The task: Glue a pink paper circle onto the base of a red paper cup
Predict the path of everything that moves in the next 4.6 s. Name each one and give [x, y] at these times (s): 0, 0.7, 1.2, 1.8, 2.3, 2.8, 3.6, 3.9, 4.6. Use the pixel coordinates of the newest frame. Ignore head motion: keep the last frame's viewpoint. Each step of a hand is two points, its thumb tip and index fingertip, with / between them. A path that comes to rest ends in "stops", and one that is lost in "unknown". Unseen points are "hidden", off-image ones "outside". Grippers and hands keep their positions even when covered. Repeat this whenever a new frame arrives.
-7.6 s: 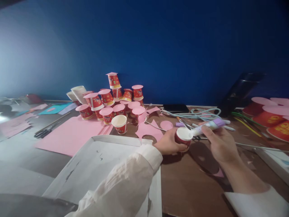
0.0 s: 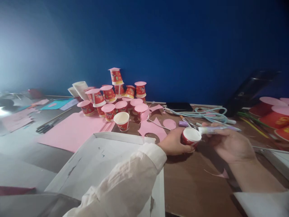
purple and white glue stick: [217, 130] [215, 130] [217, 131] [218, 134] [225, 130] [229, 130] [223, 130] [223, 130] [221, 130]
right hand: [214, 131]/[214, 125] [206, 128]/[209, 125] unknown

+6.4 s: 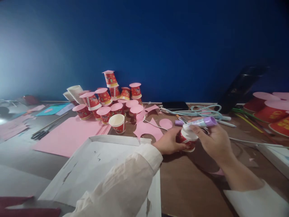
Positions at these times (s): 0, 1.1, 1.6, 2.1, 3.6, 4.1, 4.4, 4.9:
purple and white glue stick: [200, 124] [203, 124] [196, 121] [199, 121] [223, 119] stops
left hand: [194, 150]/[191, 135] [194, 149]/[192, 136] [195, 150]/[192, 136] [196, 150]/[193, 136] [199, 152]/[185, 129] [179, 121]/[175, 120] [183, 116]/[183, 118] [179, 124]/[177, 122]
right hand: [191, 124]/[192, 122] [196, 126]/[195, 117] [188, 122]/[192, 113] [191, 122]/[193, 113] [213, 116]/[218, 111] unknown

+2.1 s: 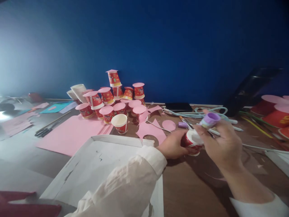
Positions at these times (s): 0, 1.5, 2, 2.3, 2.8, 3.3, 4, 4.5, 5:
purple and white glue stick: [206, 124] [231, 123] [230, 123] [229, 123] [228, 123] [218, 123] [223, 122] [222, 122] [221, 123]
purple glue stick cap: [183, 125] [183, 125] [183, 125] [183, 125] [181, 122] [182, 114] [190, 116] [194, 118] [195, 119]
left hand: [201, 154]/[197, 139] [203, 157]/[189, 132] [184, 123]/[179, 122] [187, 118]/[188, 120] [182, 125]/[181, 123] [186, 111]/[180, 111] [192, 119]/[193, 109] [195, 121]/[203, 113] [196, 121]/[202, 114]
right hand: [196, 125]/[199, 116] [220, 120]/[225, 114] unknown

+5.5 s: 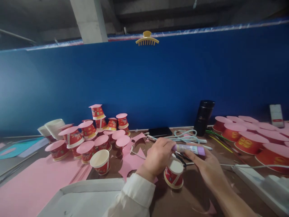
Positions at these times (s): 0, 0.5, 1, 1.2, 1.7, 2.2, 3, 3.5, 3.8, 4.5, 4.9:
purple and white glue stick: [190, 149] [193, 149] [206, 145] [211, 145] [210, 146] [206, 147] [213, 152] [211, 147] [207, 146] [213, 147] [213, 147]
purple glue stick cap: [174, 148] [178, 147] hidden hidden hidden hidden [201, 151] [202, 145] stops
left hand: [174, 148]/[177, 145] [178, 150]/[182, 145] [147, 143]/[146, 142] [146, 148]/[145, 148] [150, 142]/[148, 142] [162, 133]/[159, 130] [156, 132]/[154, 130] [148, 135]/[148, 135] [154, 134]/[151, 131] [165, 137]/[159, 129] [166, 137]/[160, 130]
right hand: [185, 148]/[186, 144] [186, 149]/[185, 143] [214, 141]/[214, 145] [218, 143]/[219, 149] [218, 149]/[215, 147] [213, 154]/[208, 145] [213, 146]/[219, 150] [208, 148]/[213, 145] [202, 147]/[209, 137] [194, 149]/[192, 141] [193, 149]/[189, 143]

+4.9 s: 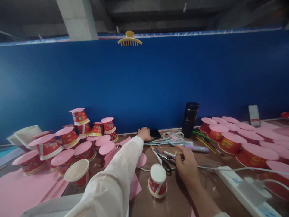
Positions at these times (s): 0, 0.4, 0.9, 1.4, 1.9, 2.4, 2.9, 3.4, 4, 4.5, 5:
black smartphone: [151, 133] [151, 133] [151, 133] [152, 134] [152, 134] [151, 133] [163, 128] [181, 141] [173, 138] [163, 135] [160, 134]
white charging cable: [145, 169] [145, 169] [145, 169] [145, 169] [145, 169] [145, 169] [145, 169] [145, 169] [142, 199] [140, 207] [139, 206]
left hand: [154, 140]/[150, 132] [153, 140]/[149, 132] [152, 141]/[149, 133] [152, 141]/[149, 133] [152, 141]/[149, 133] [151, 141]/[148, 130] [163, 137]/[159, 124] [185, 152]/[179, 133] [155, 130]/[157, 139] [149, 138]/[151, 142] [150, 138]/[150, 141]
right hand: [179, 153]/[175, 146] [177, 153]/[173, 147] [177, 153]/[173, 148] [176, 153]/[172, 149] [176, 153]/[172, 148] [175, 153]/[171, 150] [174, 144]/[171, 143] [189, 140]/[177, 138] [184, 134]/[171, 133] [171, 126]/[159, 127] [156, 139]/[157, 133]

